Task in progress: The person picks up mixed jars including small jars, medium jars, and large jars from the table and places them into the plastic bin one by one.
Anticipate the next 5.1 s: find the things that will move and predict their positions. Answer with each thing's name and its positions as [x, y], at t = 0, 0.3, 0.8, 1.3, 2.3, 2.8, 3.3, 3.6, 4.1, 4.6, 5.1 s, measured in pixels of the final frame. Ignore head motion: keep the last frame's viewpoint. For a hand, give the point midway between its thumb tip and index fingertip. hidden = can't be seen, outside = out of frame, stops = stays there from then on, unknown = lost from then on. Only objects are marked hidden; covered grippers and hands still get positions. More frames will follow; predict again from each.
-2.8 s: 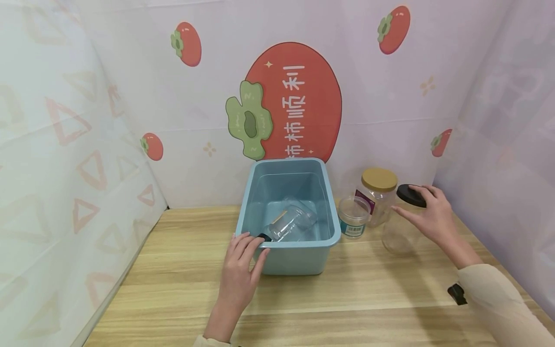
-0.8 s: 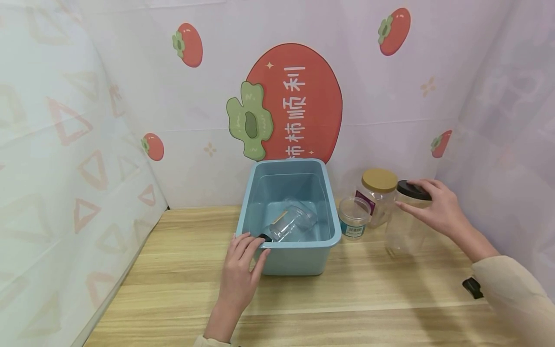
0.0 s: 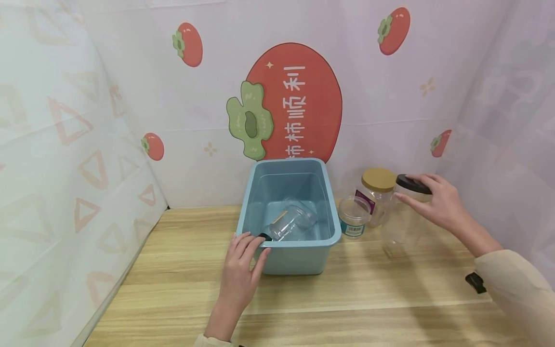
tall clear jar with black lid: [406, 216] [405, 214] [403, 212] [401, 207] [397, 198] [393, 194] [390, 191] [388, 189] [385, 185] [384, 181] [382, 179]
right hand: [405, 187] [404, 186] [402, 183] [398, 180] [392, 173] [388, 169] [384, 165] [382, 164] [379, 159] [378, 155] [375, 153]

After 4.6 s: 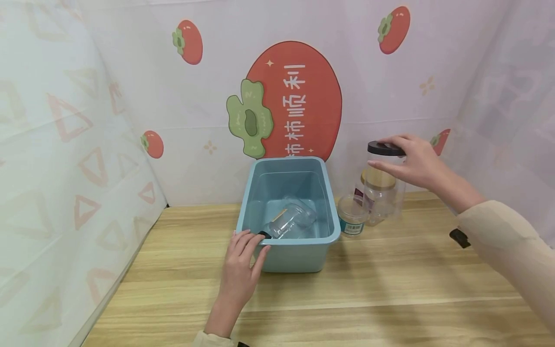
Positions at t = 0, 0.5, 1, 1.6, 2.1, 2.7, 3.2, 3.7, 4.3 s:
tall clear jar with black lid: [383, 180] [382, 178] [378, 176] [373, 174] [367, 171] [361, 169] [355, 168] [349, 167] [342, 167]
right hand: [377, 154] [374, 152] [371, 150] [365, 148] [359, 145] [352, 143] [346, 141] [339, 141] [331, 141]

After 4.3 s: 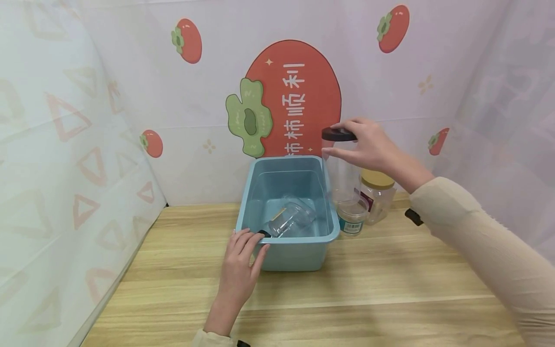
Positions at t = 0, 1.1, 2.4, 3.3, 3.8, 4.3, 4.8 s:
tall clear jar with black lid: [342, 166] [329, 166] [314, 167] [306, 167] [301, 167] [297, 169] [294, 171]
right hand: [330, 140] [317, 141] [303, 142] [296, 143] [291, 144] [287, 146] [283, 147]

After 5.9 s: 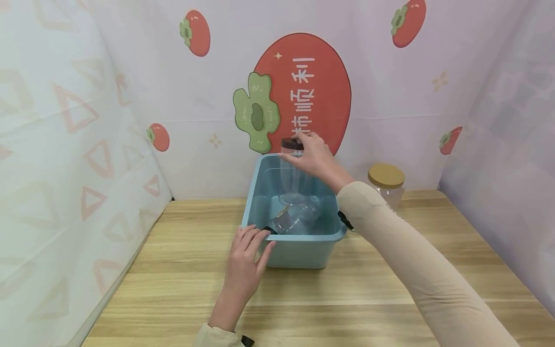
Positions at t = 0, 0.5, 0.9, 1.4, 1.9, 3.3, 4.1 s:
tall clear jar with black lid: [296, 173] [290, 178] [279, 204] stops
right hand: [286, 147] [281, 146] [285, 145] [294, 148] [302, 152] [318, 160] [335, 162]

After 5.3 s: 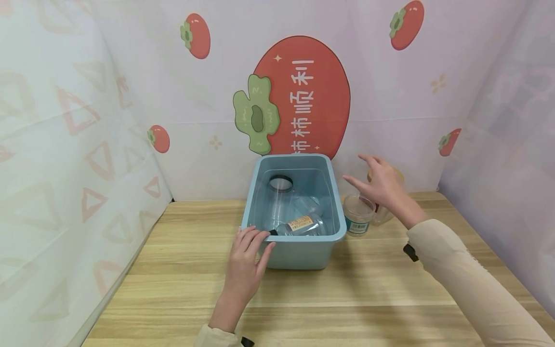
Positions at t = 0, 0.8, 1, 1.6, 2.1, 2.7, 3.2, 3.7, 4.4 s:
right hand: [354, 166] [365, 168] [368, 169] [375, 172] [377, 173] [379, 174] stops

